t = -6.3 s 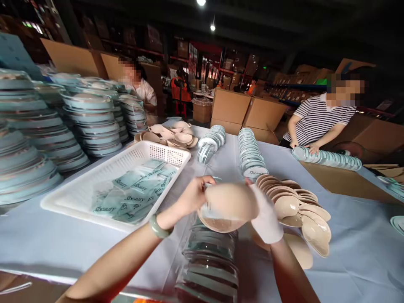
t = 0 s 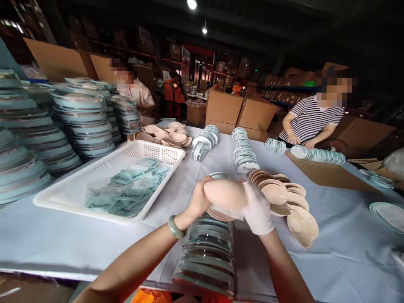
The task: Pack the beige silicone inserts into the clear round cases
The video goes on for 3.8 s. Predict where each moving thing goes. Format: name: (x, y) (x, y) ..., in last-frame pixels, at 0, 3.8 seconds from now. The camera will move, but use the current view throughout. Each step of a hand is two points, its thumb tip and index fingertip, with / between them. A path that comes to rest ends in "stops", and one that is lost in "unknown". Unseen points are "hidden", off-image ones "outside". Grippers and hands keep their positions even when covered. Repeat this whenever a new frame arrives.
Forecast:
left hand: (225, 185)/(216, 185) (215, 287)/(213, 217)
right hand: (233, 200)/(233, 179) (252, 220)/(257, 205)

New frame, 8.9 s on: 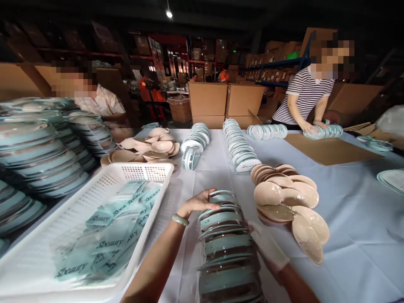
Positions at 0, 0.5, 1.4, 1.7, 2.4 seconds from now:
row of clear round cases: (226, 244) (225, 246) (230, 263) (230, 264) (231, 261)
left hand: (222, 210)/(219, 199) (222, 211)/(221, 200) (212, 267)/(209, 241) (210, 273)/(218, 270) outside/(201, 294)

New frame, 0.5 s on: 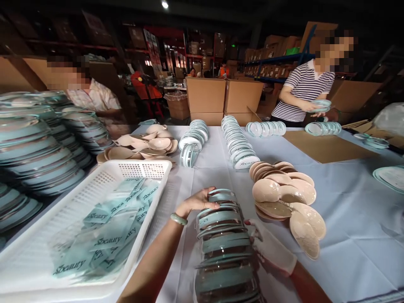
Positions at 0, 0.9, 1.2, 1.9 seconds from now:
row of clear round cases: (224, 242) (230, 258) (229, 260) (231, 257)
left hand: (222, 208)/(221, 197) (211, 263)/(209, 237) (209, 268)/(217, 266) outside/(200, 288)
right hand: (247, 232)/(242, 221) (254, 269)/(255, 270) (251, 264)/(255, 264) unknown

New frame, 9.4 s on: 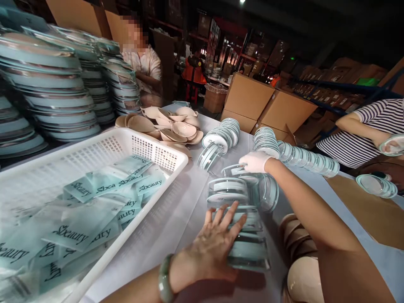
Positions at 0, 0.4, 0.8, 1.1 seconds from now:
row of clear round cases: (237, 217) (213, 287) (211, 282) (217, 266)
small stack of clear round cases: (268, 192) (268, 192) (251, 198) (227, 193)
left hand: (231, 285)/(244, 216) outside/(200, 292) outside/(208, 259) (210, 297)/(217, 246)
right hand: (239, 165)/(243, 166) (244, 195)/(239, 182) (263, 181)/(262, 171) (252, 198)/(237, 173)

